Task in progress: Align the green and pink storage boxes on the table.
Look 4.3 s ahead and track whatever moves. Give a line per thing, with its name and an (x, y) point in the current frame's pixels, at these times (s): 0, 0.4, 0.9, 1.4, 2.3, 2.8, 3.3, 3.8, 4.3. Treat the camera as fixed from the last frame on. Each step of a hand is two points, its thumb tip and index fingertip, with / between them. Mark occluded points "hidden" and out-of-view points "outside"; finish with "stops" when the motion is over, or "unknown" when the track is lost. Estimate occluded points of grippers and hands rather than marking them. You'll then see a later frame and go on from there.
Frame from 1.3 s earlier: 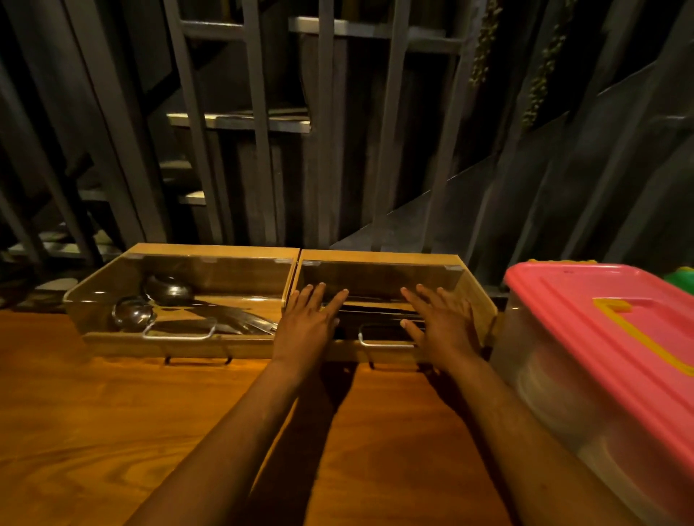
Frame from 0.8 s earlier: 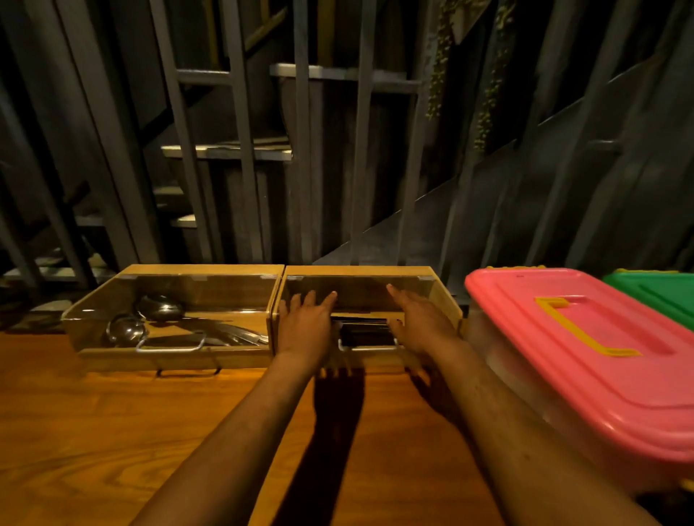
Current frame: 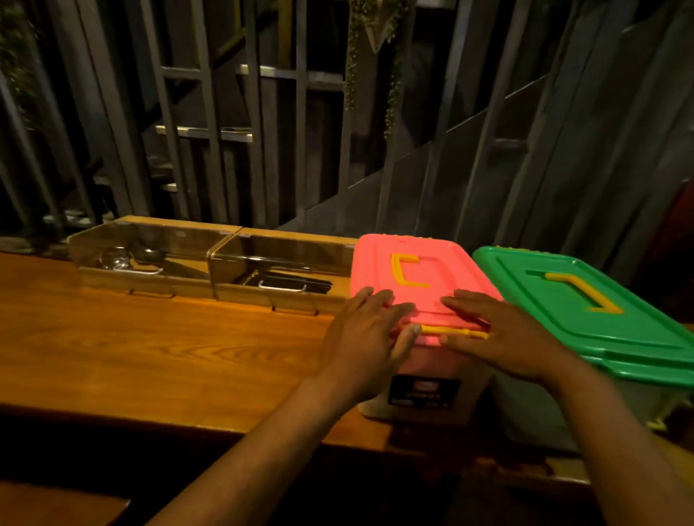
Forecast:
storage box with pink lid: (423, 320) (417, 309) (408, 282) (404, 277) (410, 278) stops
storage box with green lid: (580, 331) (580, 331) (580, 331) (580, 331) (504, 328) (489, 323) (479, 302) (474, 292) (475, 292)
left hand: (416, 323)/(411, 300) (414, 308)/(405, 288) (403, 273)/(397, 257) (400, 266)/(393, 253) (624, 359)/(594, 332) (625, 351)/(587, 322) (574, 307)/(545, 286) (547, 289)/(527, 271) (554, 289)/(526, 268)
right hand: (439, 342)/(440, 298) (436, 327)/(432, 284) (419, 289)/(420, 257) (414, 281)/(418, 251) (659, 366)/(641, 331) (691, 373)/(632, 319) (607, 323)/(579, 284) (583, 302)/(559, 268) (571, 302)/(571, 268)

